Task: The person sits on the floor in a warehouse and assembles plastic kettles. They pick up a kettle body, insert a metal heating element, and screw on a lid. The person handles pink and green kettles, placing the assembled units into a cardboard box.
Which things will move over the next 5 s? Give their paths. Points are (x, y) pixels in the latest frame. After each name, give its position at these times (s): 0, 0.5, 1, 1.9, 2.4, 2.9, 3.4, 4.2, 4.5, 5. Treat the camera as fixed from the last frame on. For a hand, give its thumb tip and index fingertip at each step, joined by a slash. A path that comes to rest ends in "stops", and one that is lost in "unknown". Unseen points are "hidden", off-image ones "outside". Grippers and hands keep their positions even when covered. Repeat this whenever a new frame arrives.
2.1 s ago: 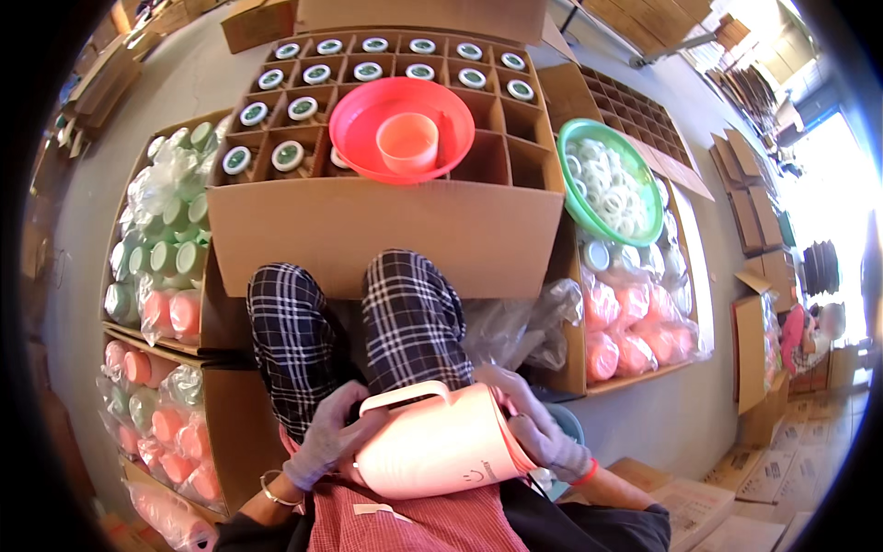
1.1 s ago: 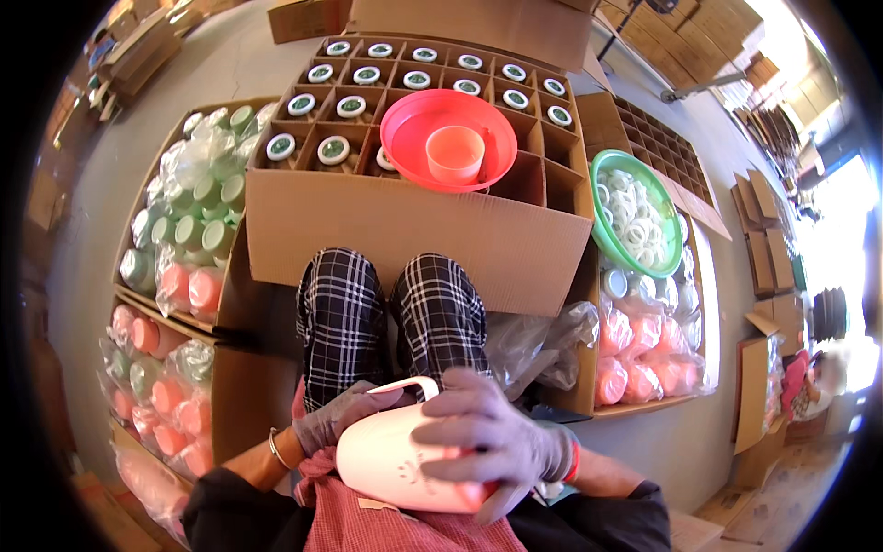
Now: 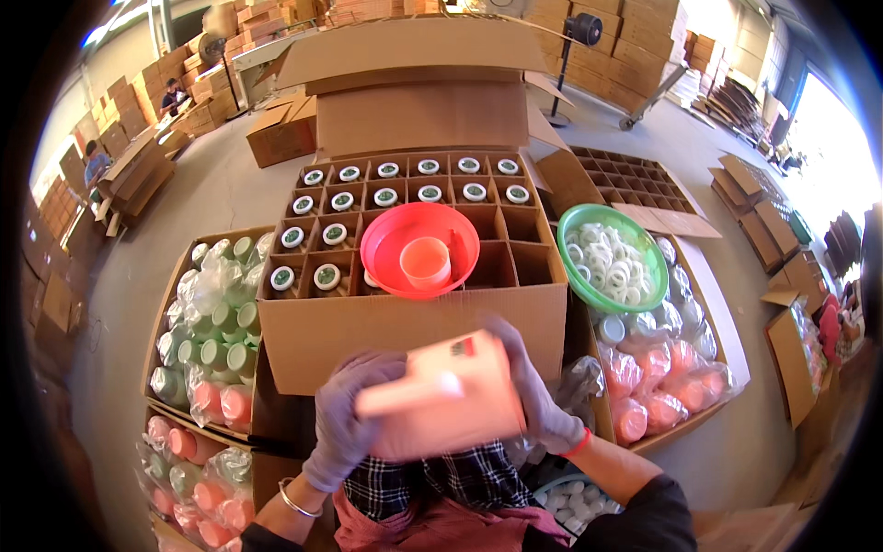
pink kettle body: (439, 396) (416, 373) (289, 338) (354, 397) (366, 407) (334, 439) (289, 437) (349, 405) (338, 398) (288, 353)
pink cup lid: (425, 262) (425, 262) (413, 261) (394, 260) stops
red two-pronged wrench: (459, 254) (459, 254) (459, 254) (428, 341) (416, 368) (442, 260) (453, 251) stops
white kettle stopper: hidden hidden hidden hidden hidden hidden hidden (446, 433) (441, 417) (359, 336)
left hand: (389, 388)/(403, 373) (362, 382)/(370, 368) (276, 375)/(287, 354) (304, 363)/(327, 377) (304, 377)/(312, 381) (299, 433)/(298, 407) (290, 483)/(279, 464) (355, 462)/(368, 451) (358, 451)/(372, 434) (303, 403)/(310, 393)
right hand: (508, 370)/(485, 333) (465, 343)/(454, 304) (418, 288)/(425, 261) (428, 356)/(421, 342) (409, 387)/(411, 362) (447, 258)/(445, 249) (580, 516)/(591, 508) (435, 459)/(434, 405) (396, 444)/(414, 382) (392, 295)/(399, 253)

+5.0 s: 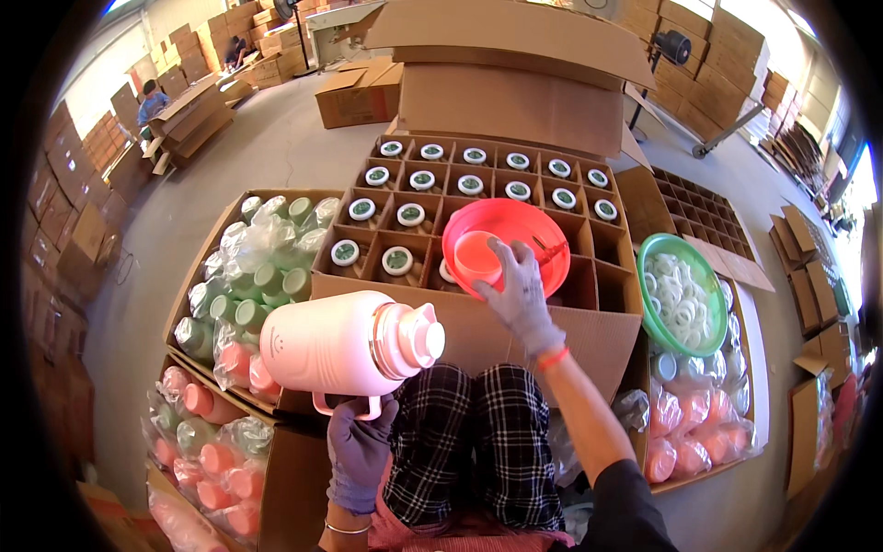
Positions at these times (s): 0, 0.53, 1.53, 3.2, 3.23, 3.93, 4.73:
pink kettle body: (345, 342) (394, 345) (469, 514) (458, 495) (458, 495) (458, 495) (468, 510)
pink cup lid: (477, 258) (506, 370) (498, 462) (484, 446) (484, 446) (484, 446) (477, 440)
clear plastic bag: hidden hidden hidden (386, 294) (395, 289) (454, 349) (466, 487)
left hand: (354, 402)/(365, 393) (402, 412)/(410, 391) (399, 513)/(420, 496) (309, 373)/(288, 313) (325, 375)/(305, 313) (406, 393)/(427, 387) (423, 510)/(423, 489)
right hand: (471, 297)/(486, 253) (489, 400)/(508, 355) (479, 475)/(459, 441) (425, 207)/(415, 227) (436, 194)/(423, 215) (549, 374)/(543, 367) outside/(515, 548)

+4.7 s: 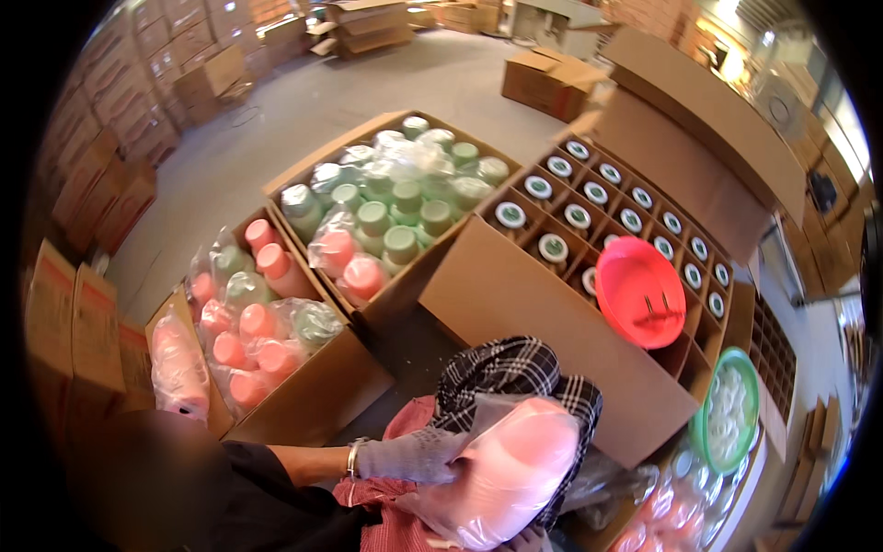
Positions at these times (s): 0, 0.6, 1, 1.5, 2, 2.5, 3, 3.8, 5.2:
pink kettle body: (490, 490) (312, 226) (323, 225) stops
pink cup lid: (538, 433) (245, 222) (332, 205) (316, 216) stops
clear plastic bag: (499, 469) (299, 229) (324, 218) stops
green kettle body: (400, 262) (400, 262) (400, 262) (400, 262) (404, 249) (567, 381) (542, 477) (567, 459) (609, 445)
green cup lid: (400, 243) (400, 243) (400, 241) (395, 218) (656, 278) (661, 317) stops
green kettle base with black plug: hidden hidden hidden hidden hidden (608, 308) (554, 449) (565, 410) (625, 275)
left hand: (457, 471)/(465, 452) (290, 265)/(296, 259) (295, 221)/(300, 215) (308, 223)/(307, 213) (410, 250)/(411, 223) (478, 456)/(498, 445) (538, 404)/(558, 401) (541, 445)/(577, 380) (640, 294)/(665, 308)
right hand: (497, 551)/(495, 544) (416, 246)/(422, 244) (405, 264)/(405, 245) (389, 231)/(394, 197) (646, 290)/(672, 252) (639, 341)/(620, 342) (568, 487)/(579, 475) (594, 441)/(592, 417) (669, 379)/(727, 338)

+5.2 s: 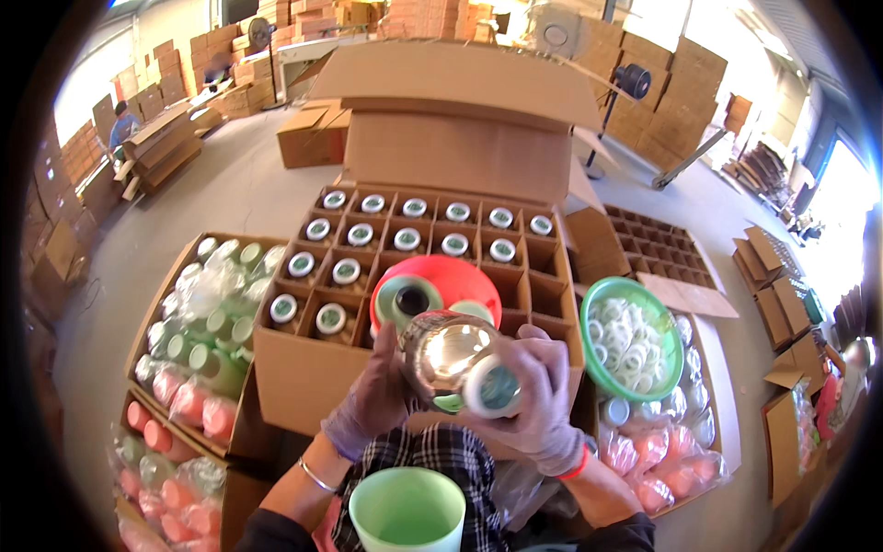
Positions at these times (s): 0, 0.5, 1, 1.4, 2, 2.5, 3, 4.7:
green kettle body: (407, 516) (382, 545) (326, 544) (328, 523) (396, 543) (383, 538) (404, 545) (434, 532)
green kettle base with black plug: (408, 301) (408, 301) (408, 301) (408, 301) (406, 304) (381, 338) (405, 501) (501, 506)
shiny silver kettle liner: (453, 359) (341, 490) (364, 535) (368, 514) (375, 519) (382, 523) hidden hidden
left hand: (396, 335)/(441, 328) (332, 502)/(336, 454) outside/(328, 503) (326, 518)/(322, 487) (417, 528)/(415, 505) (362, 391)/(373, 344) (377, 546)/(406, 505) (418, 510)/(419, 493)
right hand: (466, 408)/(503, 337) outside/(456, 525) outside/(343, 507) outside/(358, 482) (424, 352)/(414, 327) (390, 376)/(396, 336) (448, 457)/(440, 445) (494, 512)/(498, 467)

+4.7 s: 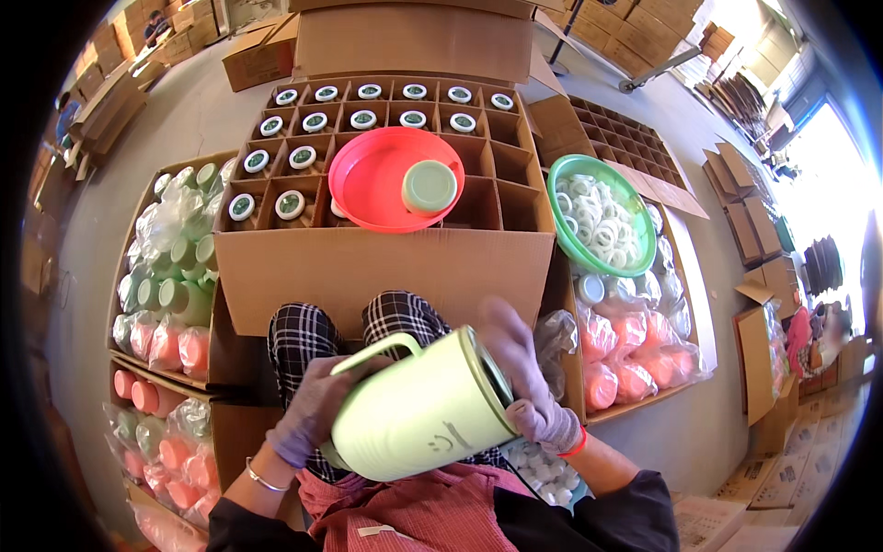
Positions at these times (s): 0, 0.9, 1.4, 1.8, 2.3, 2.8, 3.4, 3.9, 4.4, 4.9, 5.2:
red two-pronged wrench: hidden hidden hidden hidden hidden (441, 174) (430, 183) (417, 177) (387, 322) (373, 309) (407, 158)
green kettle body: (418, 408) (417, 408) (354, 344) (342, 338) (294, 329) (298, 343) (293, 339) (297, 340) (309, 349) (319, 365) (317, 398)
green cup lid: (429, 188) (429, 188) (429, 188) (429, 188) (423, 188) (368, 188) stops
green kettle base with black plug: (487, 378) (489, 382) (413, 314) (399, 306) (292, 256) (298, 299) (308, 306) (314, 310) (347, 328) (357, 332) (327, 339)
left hand: (398, 389)/(397, 371) (370, 362)/(380, 354) (296, 321)/(306, 308) (291, 317)/(297, 304) (281, 344)/(284, 328) (261, 330)/(272, 320) (265, 327)/(259, 311) (272, 328)/(264, 310) (274, 343)/(268, 317) (249, 357)/(256, 347) (255, 395)/(234, 341)
right hand: (481, 377)/(478, 321) (507, 465)/(456, 366) (427, 366)/(407, 263) (425, 354)/(389, 268) (413, 210)/(423, 155) (367, 184)/(382, 152) (425, 186)/(423, 180) (409, 189)/(414, 179) (390, 332)/(373, 317) (357, 321)/(365, 303) (414, 167)/(422, 161)

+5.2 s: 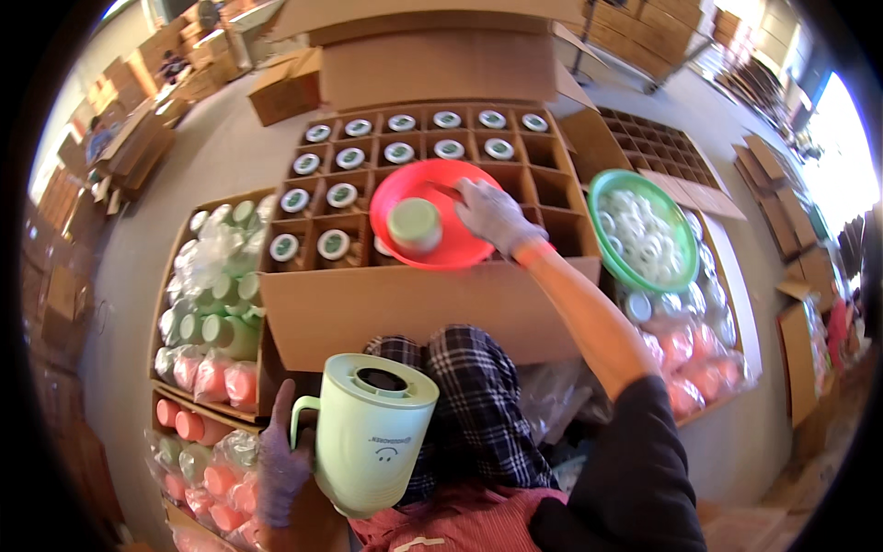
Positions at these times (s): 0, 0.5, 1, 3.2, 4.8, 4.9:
red two-pronged wrench: (448, 192) (460, 208) (460, 208) (460, 208) hidden hidden
green kettle body: (371, 435) (316, 446) (336, 420) (399, 378) hidden hidden
green kettle base with black plug: (381, 379) hidden hidden (393, 441) hidden hidden
left hand: (308, 432)/(286, 381) (318, 486)/(306, 466) (321, 467)/(343, 455) (330, 373)/(350, 342) (267, 342)/(265, 318) (284, 350)/(287, 325)
right hand: (456, 202)/(463, 194) (607, 480)/(610, 478) (580, 472)/(593, 461) (434, 257)/(406, 267) (302, 317)/(301, 291) (295, 315)/(293, 291)

